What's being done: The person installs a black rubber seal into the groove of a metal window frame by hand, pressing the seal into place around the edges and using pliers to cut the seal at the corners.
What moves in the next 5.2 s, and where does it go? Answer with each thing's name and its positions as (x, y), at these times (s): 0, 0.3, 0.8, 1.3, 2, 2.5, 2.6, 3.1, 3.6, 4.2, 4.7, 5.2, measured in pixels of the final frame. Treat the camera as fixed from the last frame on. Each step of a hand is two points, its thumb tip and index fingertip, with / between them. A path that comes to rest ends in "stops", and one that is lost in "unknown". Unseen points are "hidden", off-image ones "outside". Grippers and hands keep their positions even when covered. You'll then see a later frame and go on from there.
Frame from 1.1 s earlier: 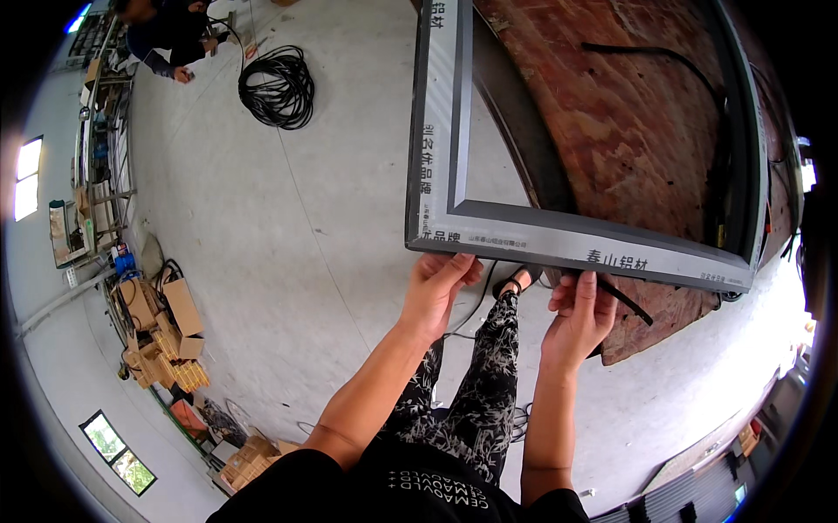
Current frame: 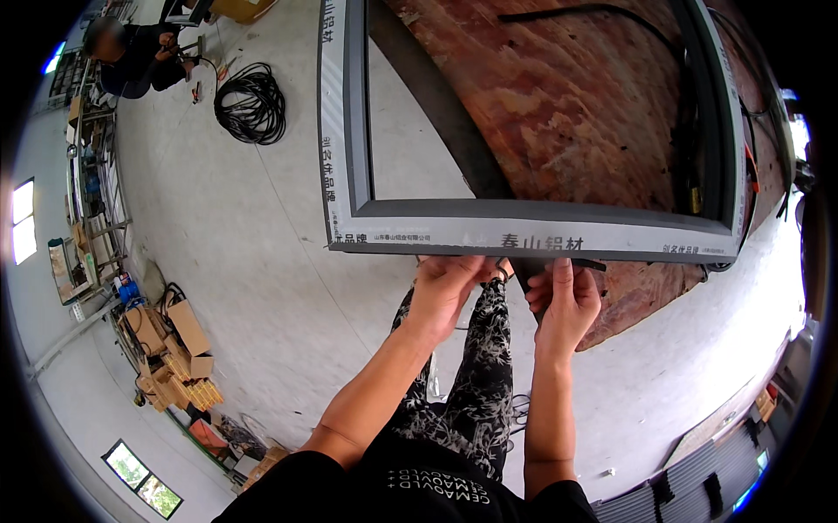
black rubber seal strip: (550, 260) (547, 261) (547, 259) (552, 256) (575, 248) (583, 250) (581, 248) (572, 249) (562, 247) stops
left hand: (488, 254)/(494, 250) (487, 253)/(492, 248) (371, 251)/(369, 242) (382, 248)/(384, 240) (569, 280)/(592, 265) (563, 257)/(577, 249) (562, 258)/(576, 250) (579, 259)/(585, 254) (576, 272)/(591, 253) (540, 267)/(565, 251) (549, 262)/(569, 251) (559, 264)/(577, 252)
right hand: (569, 254)/(552, 270) (561, 252)/(547, 262) (546, 251)/(531, 253) (498, 248)/(484, 248) (627, 273)/(626, 257) (627, 267)/(629, 251) (627, 269)/(629, 252) (624, 271)/(624, 253) (621, 257)/(608, 255) (632, 254)/(619, 260) (649, 252)/(640, 263) (594, 253)/(586, 251)

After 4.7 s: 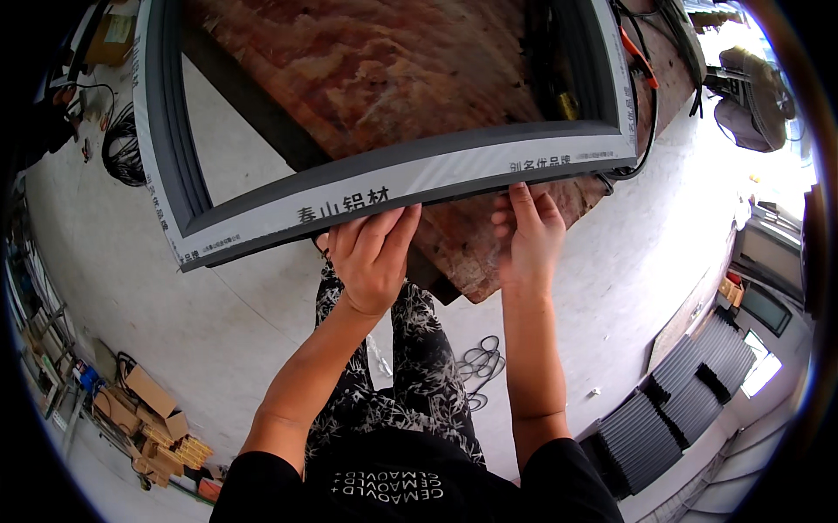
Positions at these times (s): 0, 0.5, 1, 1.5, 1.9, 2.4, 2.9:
black rubber seal strip: (422, 203) (411, 205) (411, 208) (414, 209) (407, 213) (422, 210) (422, 210)
left hand: (400, 221)/(415, 204) (410, 220)/(422, 202) (328, 300)/(336, 288) (321, 316)/(322, 306) (319, 318)/(319, 307) (320, 354)/(303, 349) (153, 338)/(166, 314)
right hand: (522, 179)/(516, 194) (448, 197)/(442, 198) (424, 202)/(422, 204) (406, 208)/(407, 203) (332, 225)/(345, 218) (346, 269)/(349, 258) (314, 437)/(295, 412)

